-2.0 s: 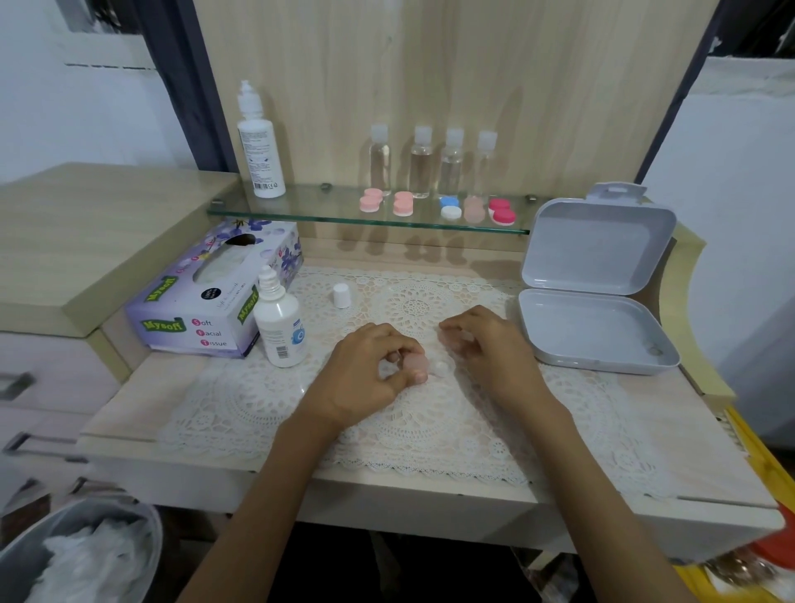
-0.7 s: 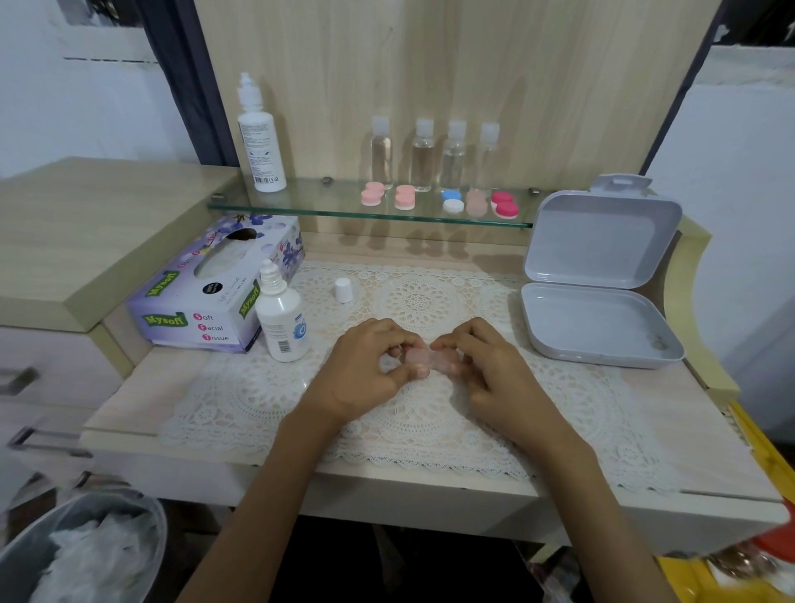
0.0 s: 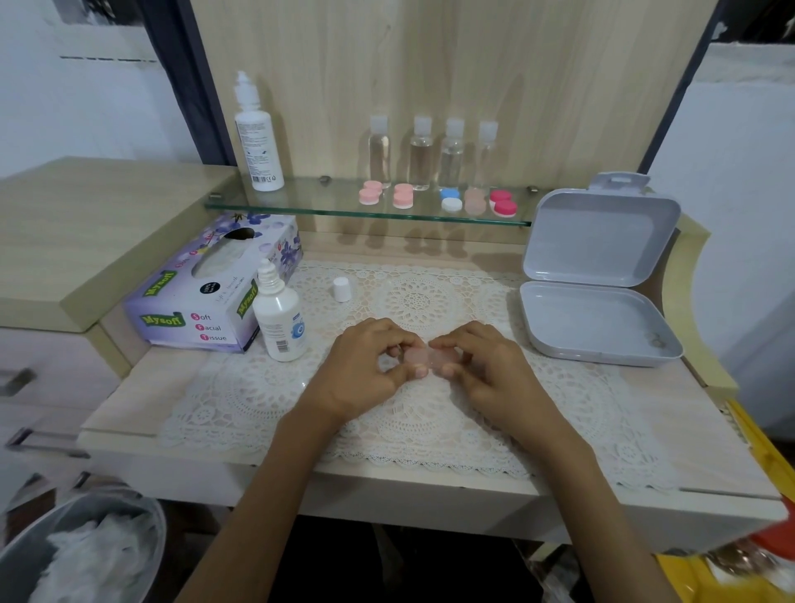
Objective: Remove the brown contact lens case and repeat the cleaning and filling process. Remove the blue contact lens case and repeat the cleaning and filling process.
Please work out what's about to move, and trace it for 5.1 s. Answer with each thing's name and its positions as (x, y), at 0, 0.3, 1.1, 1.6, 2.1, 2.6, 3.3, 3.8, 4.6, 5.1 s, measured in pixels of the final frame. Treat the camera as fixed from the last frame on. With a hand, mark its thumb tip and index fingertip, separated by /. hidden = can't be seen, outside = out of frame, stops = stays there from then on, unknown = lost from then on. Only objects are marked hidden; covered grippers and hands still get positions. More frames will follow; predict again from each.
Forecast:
brown contact lens case: (427, 358) (429, 358) (428, 360) (428, 359) (427, 360) (426, 361) (427, 351) (437, 323) (425, 190) (426, 194)
brown lens case cap: (440, 358) (443, 358) (443, 359) (443, 358) (441, 359) (440, 360) (437, 358) (442, 329) hidden hidden
left hand: (429, 369)/(427, 347) (430, 370)/(427, 345) (425, 369)/(426, 347) (429, 370)/(426, 349) (427, 369)/(427, 349) (428, 370)/(427, 351) (409, 349)/(408, 328) (396, 333)/(385, 301) stops
right hand: (441, 366)/(428, 344) (440, 370)/(434, 345) (420, 374)/(440, 345) (427, 367)/(441, 347) (430, 365)/(440, 352) (446, 365)/(435, 353) (427, 365)/(435, 356) (432, 332)/(447, 328) (416, 191)/(440, 186) (418, 196)/(442, 192)

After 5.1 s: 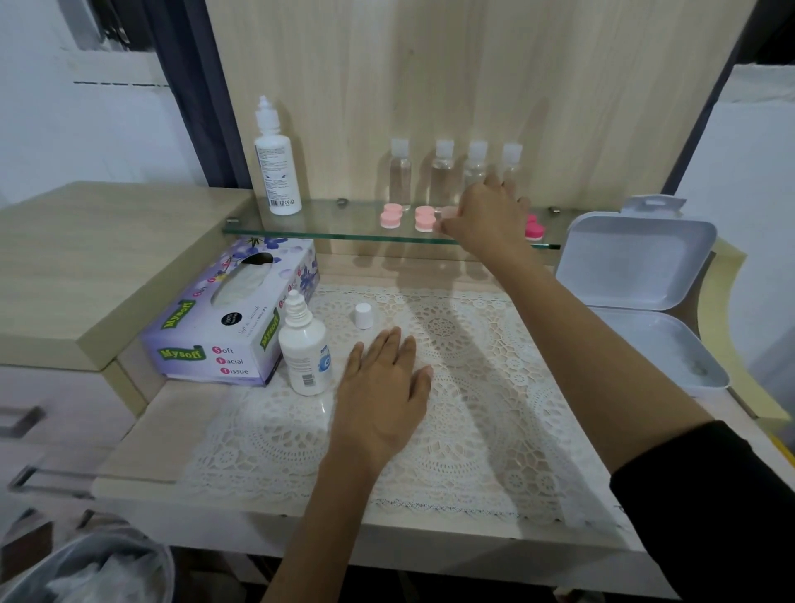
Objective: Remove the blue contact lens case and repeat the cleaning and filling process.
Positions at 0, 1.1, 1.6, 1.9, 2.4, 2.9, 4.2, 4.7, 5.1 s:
clear contact lens case base: hidden (469, 263) (453, 380) stops
blue lens case cap: hidden (458, 253) (441, 373) stops
white lens case cap: hidden (476, 266) (464, 376) stops
left hand: (425, 360)/(410, 323) (425, 361)/(411, 326) (444, 382)/(440, 339) (452, 375)/(452, 357) (446, 377)/(446, 357) (447, 381)/(447, 360) (450, 382)/(439, 366) (448, 381)/(442, 365) (447, 386)/(448, 358)
right hand: (441, 219)/(466, 214) (476, 270)/(470, 256) (469, 383)/(451, 367) stops

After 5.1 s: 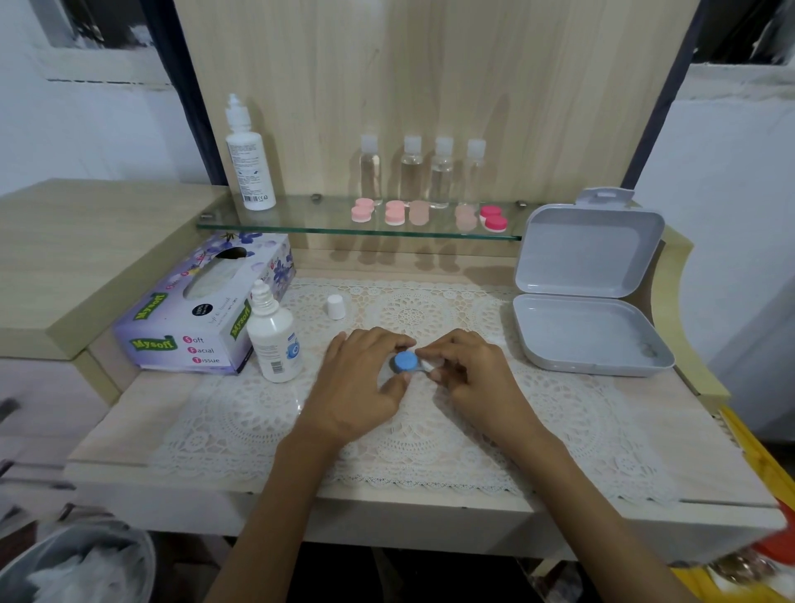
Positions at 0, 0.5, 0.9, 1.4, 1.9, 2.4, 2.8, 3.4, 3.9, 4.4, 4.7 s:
blue lens case cap: (405, 361) (401, 348) (380, 340) (391, 338) stops
left hand: (411, 370)/(414, 345) (416, 353)/(402, 342) (382, 348)/(380, 324) (419, 361)/(412, 339) (420, 362)/(413, 347) stops
right hand: (437, 368)/(416, 349) (438, 369)/(416, 350) (440, 371)/(416, 350) (435, 369)/(415, 350) (409, 368)/(423, 353) (425, 372)/(421, 360) (434, 377)/(418, 342) (429, 369)/(421, 342) (419, 365)/(422, 333) (421, 367)/(420, 333) (411, 364)/(422, 331)

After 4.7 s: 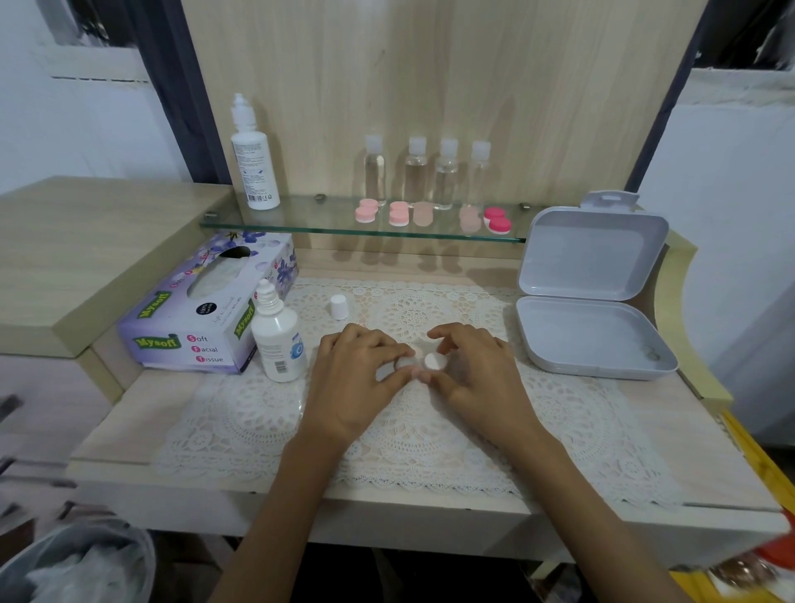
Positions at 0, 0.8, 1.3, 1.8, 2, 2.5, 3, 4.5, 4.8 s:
clear contact lens case base: (417, 364) (418, 365) (422, 362) (429, 351) (461, 331) (575, 321) (573, 323) (425, 366) (420, 366)
white lens case cap: (435, 361) (448, 347) (450, 347) (452, 348) (453, 348) (453, 348) (453, 348) hidden hidden
left hand: (424, 363)/(417, 348) (423, 364)/(414, 351) (406, 364)/(399, 317) (404, 356)/(384, 312) (403, 355)/(384, 311) (404, 354)/(385, 312) (405, 353)/(386, 311) (387, 331)/(410, 305) (292, 214)/(316, 196)
right hand: (415, 365)/(426, 332) (460, 357)/(438, 333) (427, 365)/(427, 346) (439, 350)/(442, 336) (460, 332)/(469, 317) (572, 326)/(581, 308) (589, 332)/(578, 317) (426, 372)/(428, 354) (426, 373)/(428, 355)

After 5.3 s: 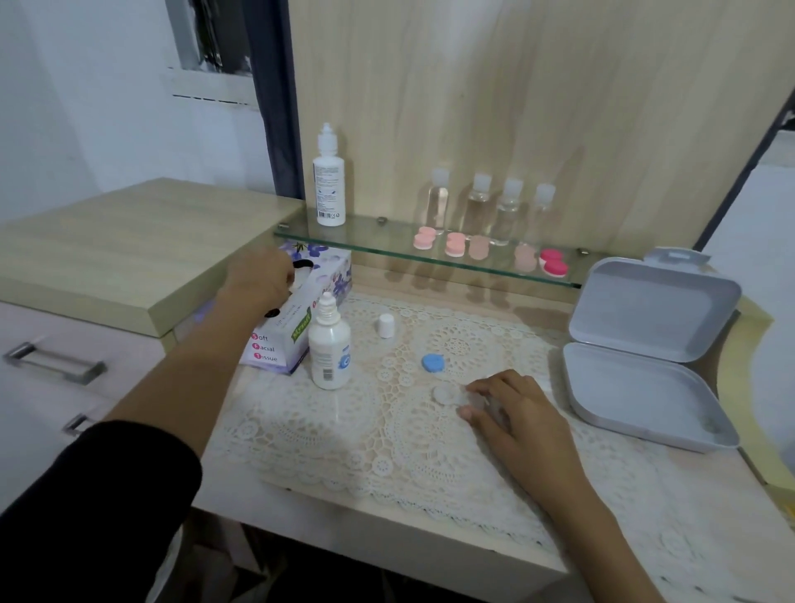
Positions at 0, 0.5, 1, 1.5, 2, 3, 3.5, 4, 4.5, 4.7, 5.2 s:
white tissue: hidden hidden (288, 259) (268, 210) (456, 377) (449, 415) (447, 410) (425, 374) (465, 402) (493, 382) (482, 397)
left hand: (284, 282)/(284, 279) (275, 272)/(286, 275) (258, 244)/(264, 241) (220, 173)/(229, 175) (454, 353)/(452, 336) (446, 403)/(457, 393) (450, 399)/(447, 389) (422, 358)/(421, 358) (452, 402)/(478, 380) (442, 380)/(455, 361) (457, 407)/(455, 383)
right hand: (462, 405)/(467, 388) (463, 406)/(466, 389) (463, 405)/(467, 389) (463, 404)/(465, 387) (474, 405)/(470, 397) (465, 406)/(465, 392) (462, 407)/(464, 390) (462, 407)/(461, 389) (473, 393)/(472, 381) (501, 381)/(507, 383) (486, 397)/(480, 389)

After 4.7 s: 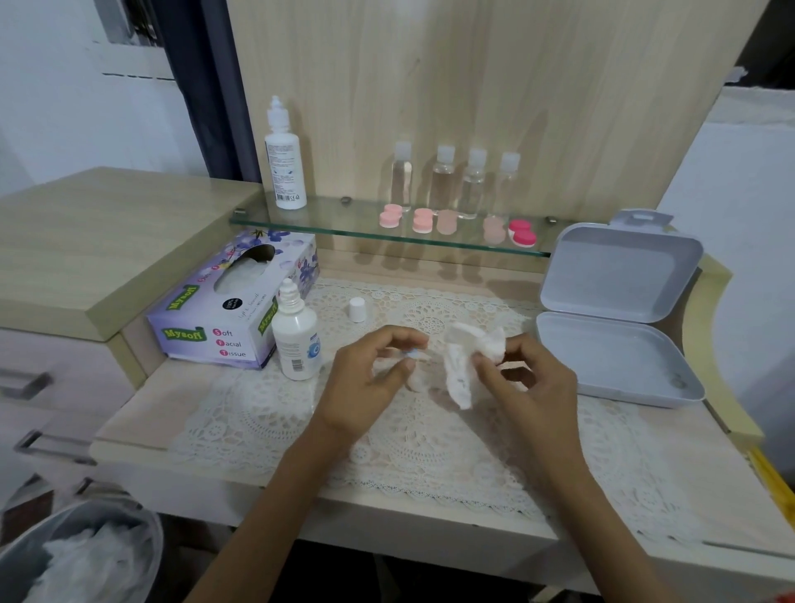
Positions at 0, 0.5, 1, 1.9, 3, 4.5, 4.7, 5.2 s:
white tissue: (467, 358) (458, 374) (459, 376) (459, 387) (466, 385) (294, 411) (160, 426) outside
left hand: (417, 361)/(428, 340) (434, 386)/(430, 362) (434, 387)/(430, 364) (434, 388)/(430, 364) (435, 389)/(429, 365) (231, 430)/(244, 410) (107, 440)/(124, 424) outside
right hand: (476, 356)/(481, 358) (462, 374)/(456, 366) (454, 369)/(453, 364) (444, 390)/(444, 383) (448, 381)/(444, 382) (291, 392)/(293, 380) (174, 415)/(177, 401) outside

